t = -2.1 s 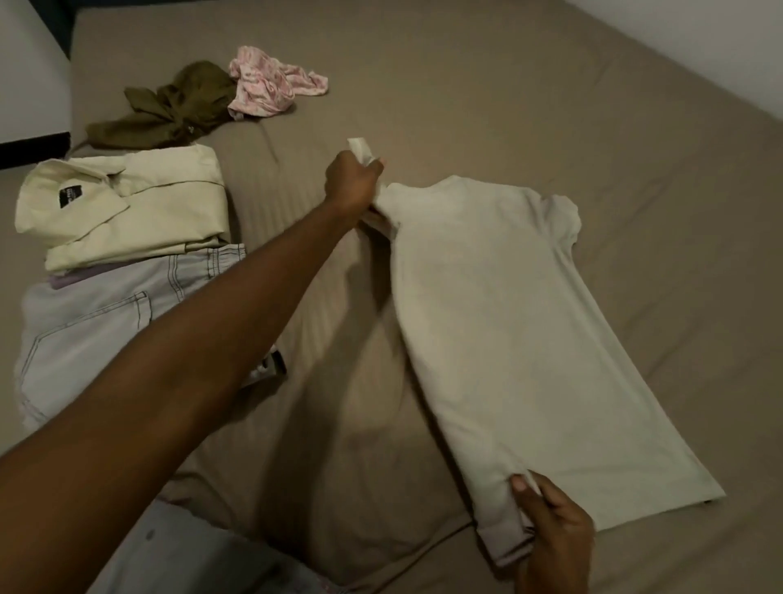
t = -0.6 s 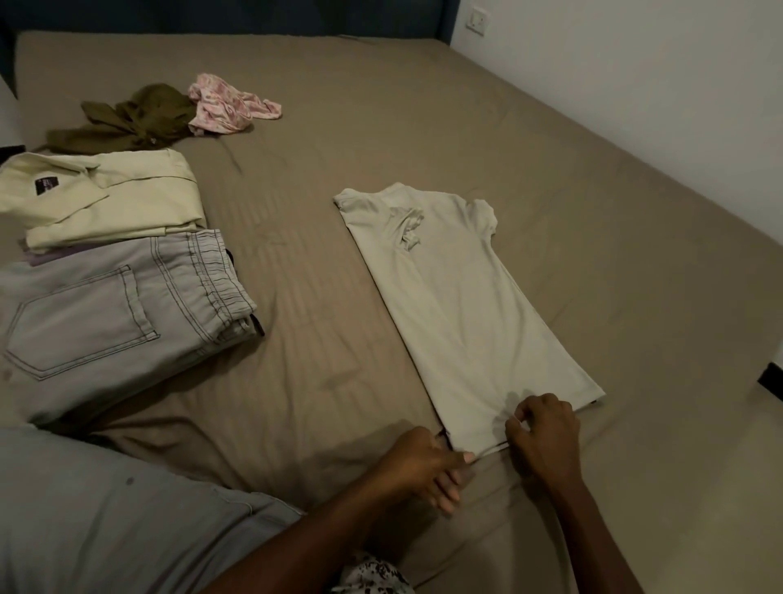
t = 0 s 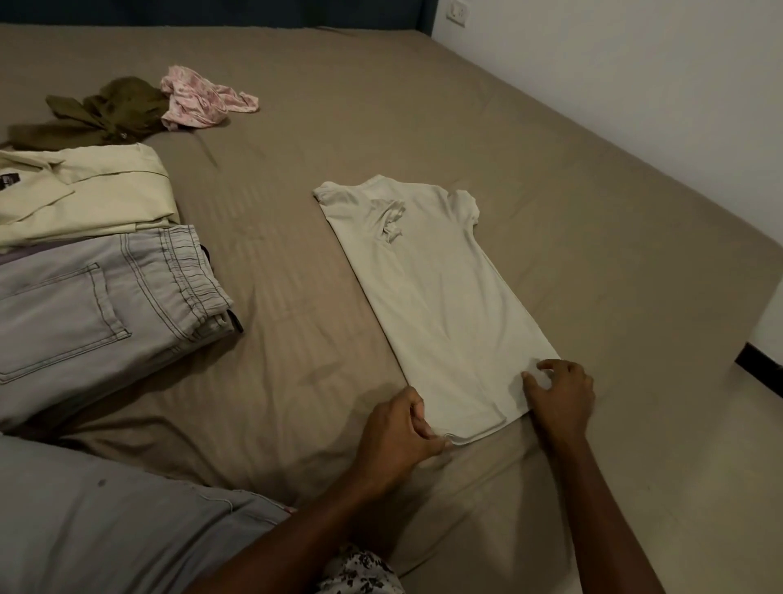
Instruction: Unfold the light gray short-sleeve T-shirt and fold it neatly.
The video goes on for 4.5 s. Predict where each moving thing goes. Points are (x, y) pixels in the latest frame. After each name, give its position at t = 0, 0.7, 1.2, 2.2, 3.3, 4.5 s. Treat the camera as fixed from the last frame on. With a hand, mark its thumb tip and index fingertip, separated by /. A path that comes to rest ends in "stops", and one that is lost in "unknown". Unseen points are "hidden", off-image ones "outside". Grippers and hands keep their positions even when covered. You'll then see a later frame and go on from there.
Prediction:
light gray T-shirt: (434, 304) (434, 307) (430, 303) (434, 309) (425, 313) (385, 316)
left hand: (447, 449)/(421, 427) (472, 412)/(454, 413) (509, 353)/(491, 360) (506, 386)/(492, 382) (433, 396)/(446, 362) (346, 383)/(328, 392)
right hand: (525, 379)/(540, 373) (553, 359)/(559, 362) (530, 313)/(525, 309) (399, 205)/(387, 201) (488, 363)/(477, 351) (429, 367)/(423, 382)

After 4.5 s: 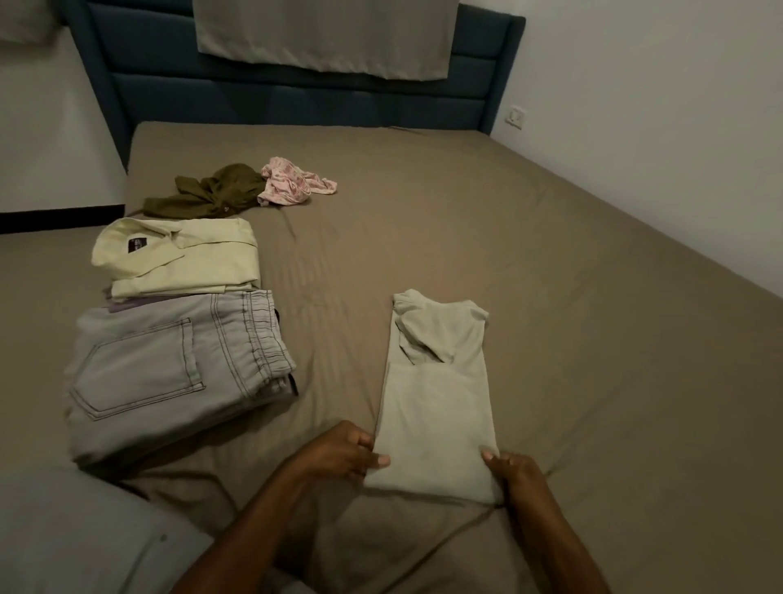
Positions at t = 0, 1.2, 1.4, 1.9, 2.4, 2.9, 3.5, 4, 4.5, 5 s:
light gray T-shirt: (437, 398) (415, 426) (417, 432) (424, 437) (433, 370) (434, 360) (440, 364) (433, 356) (404, 332) (400, 403)
left hand: (392, 466)/(373, 472) (354, 426)/(370, 397) (350, 440)/(368, 404) (362, 483)/(396, 451) (395, 373)/(392, 387) (406, 353)/(404, 351) (413, 345)/(411, 350) (397, 352)/(393, 361) (355, 393)/(348, 383) (334, 391)/(346, 401)
right hand: (478, 459)/(470, 475) (401, 355)/(404, 329) (394, 361)/(389, 341) (483, 507)/(458, 470) (477, 394)/(467, 396) (474, 369)/(468, 378) (480, 356)/(479, 351) (429, 400)/(445, 360) (424, 345)/(413, 332) (467, 403)/(478, 398)

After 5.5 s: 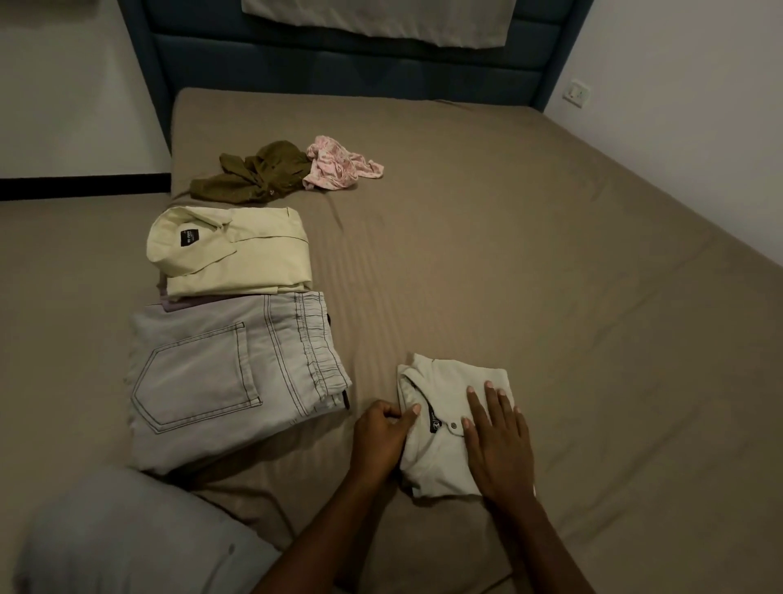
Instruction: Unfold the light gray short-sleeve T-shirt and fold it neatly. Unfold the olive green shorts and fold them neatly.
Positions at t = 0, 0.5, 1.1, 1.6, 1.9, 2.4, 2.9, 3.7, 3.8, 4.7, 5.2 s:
light gray T-shirt: (455, 426) (469, 424) (315, 280) (234, 244) (245, 250) (234, 242) stops
olive green shorts: (259, 174) (259, 174) (259, 174) (259, 174) (259, 174) (262, 167) (273, 157) (412, 290) (427, 335) (430, 371) (434, 425)
left hand: (416, 404)/(403, 416) (428, 393)/(427, 377) (263, 251)/(263, 241) (184, 233)/(166, 228) (199, 193)/(194, 182) (245, 195)/(248, 188) (303, 186)/(304, 177) (459, 317)/(457, 332) (445, 340)/(441, 367) (411, 383)/(415, 374) (404, 374)/(391, 347)
right hand: (467, 424)/(470, 394) (506, 402)/(507, 406) (354, 262)/(362, 259) (275, 226)/(286, 219) (292, 203)/(291, 195) (268, 207)/(266, 200) (323, 180)/(317, 168) (471, 308)/(472, 322) (465, 390)/(460, 399) (456, 457)/(418, 413) (464, 488)/(469, 492)

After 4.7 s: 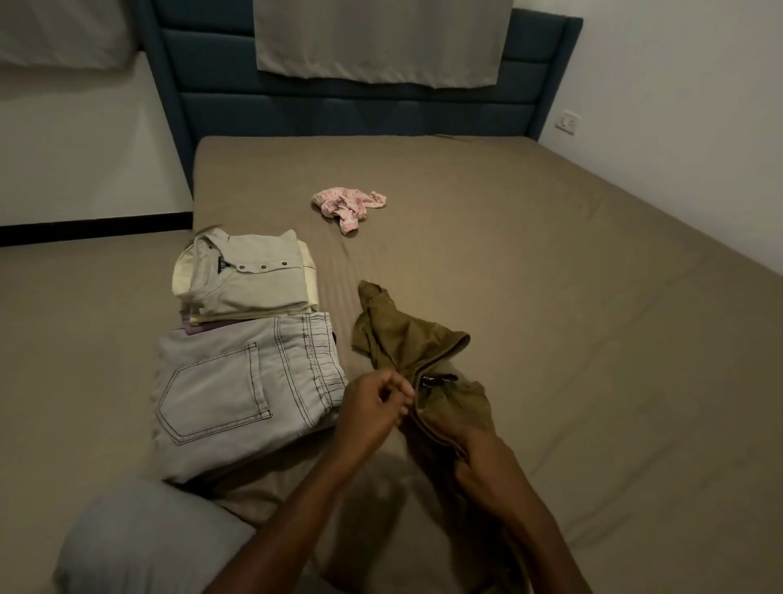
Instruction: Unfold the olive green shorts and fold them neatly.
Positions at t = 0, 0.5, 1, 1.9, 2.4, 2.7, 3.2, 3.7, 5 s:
olive green shorts: (428, 380) (434, 431) (439, 443) (492, 332) (574, 160) (517, 341) (494, 417) (494, 416) (510, 385)
left hand: (410, 390)/(413, 381) (404, 384)/(392, 360) (376, 438)/(385, 414) (413, 211)/(423, 220) (495, 106)/(505, 115) (442, 372)/(428, 378) (431, 497)/(413, 473) (407, 490)/(380, 471) (533, 449)/(519, 404)
right hand: (454, 460)/(417, 418) (461, 486)/(467, 491) (513, 460)/(491, 468) (600, 261)/(596, 268) (767, 178)/(739, 161) (637, 431)/(620, 411) (580, 561)/(589, 525) (367, 394)/(370, 368) (508, 316)/(523, 276)

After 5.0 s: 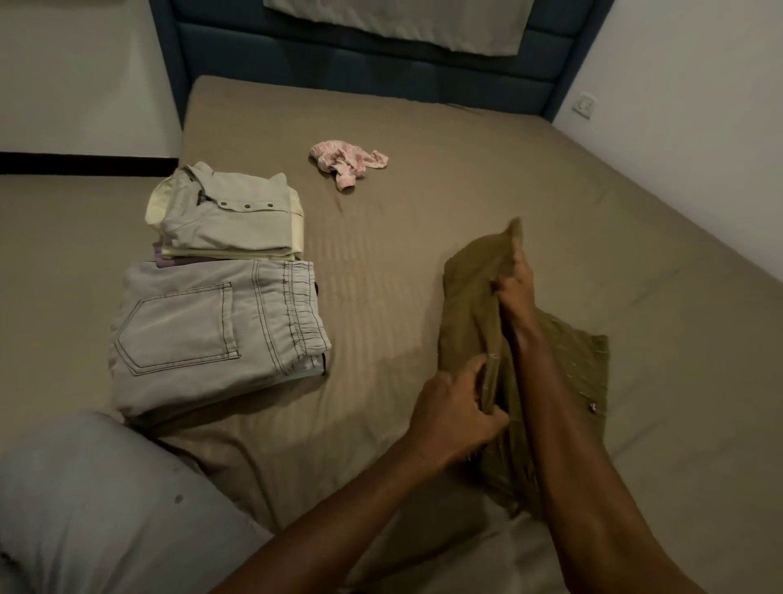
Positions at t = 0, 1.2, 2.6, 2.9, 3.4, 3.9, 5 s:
olive green shorts: (495, 349) (538, 395) (495, 414) (495, 410) (537, 405) (459, 448) (455, 446)
left hand: (512, 411)/(502, 367) (458, 441)/(486, 423) (442, 379)/(439, 348) (431, 439)/(440, 398) (453, 341)/(450, 348) (379, 357)/(388, 355) (388, 353)/(389, 347)
right hand: (501, 279)/(522, 239) (570, 502)/(553, 438) (559, 429)/(567, 429) (521, 502)/(542, 453) (603, 412)/(597, 401) (556, 423)/(543, 421) (546, 423)/(542, 411)

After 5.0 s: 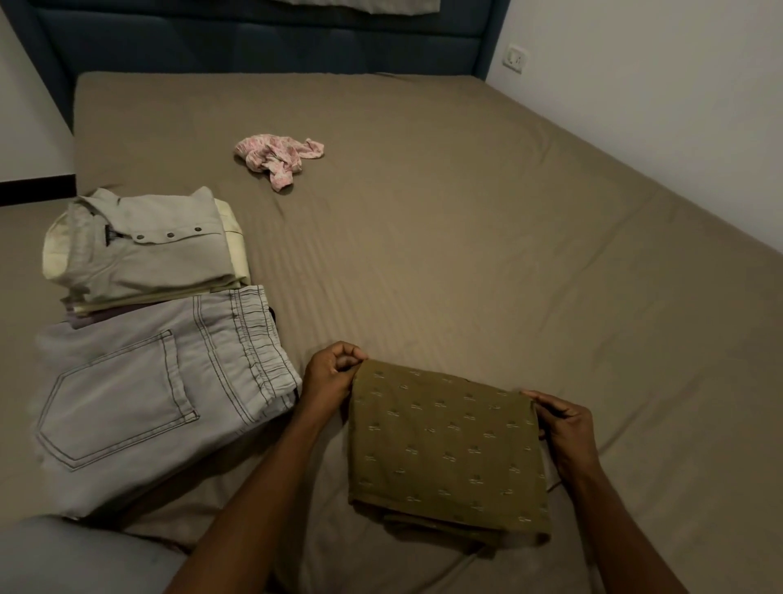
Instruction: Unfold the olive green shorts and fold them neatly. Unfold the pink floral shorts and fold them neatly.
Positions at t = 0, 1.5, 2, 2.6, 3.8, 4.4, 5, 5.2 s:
olive green shorts: (448, 451) (448, 454) (435, 430) (162, 341) (166, 374) (132, 354) hidden hidden
left hand: (363, 369)/(363, 363) (376, 406)/(391, 414) (357, 384)/(362, 379) (12, 343)/(58, 343) (130, 357)/(97, 334) (236, 236)/(233, 220) (282, 188)/(280, 182) (292, 201)/(290, 205)
right hand: (532, 406)/(526, 394) (519, 446)/(505, 446) (505, 416)/(480, 407) (251, 295)/(244, 298) (167, 338)/(214, 287) (289, 252)/(300, 233) (290, 193)/(285, 189) (295, 201)/(286, 198)

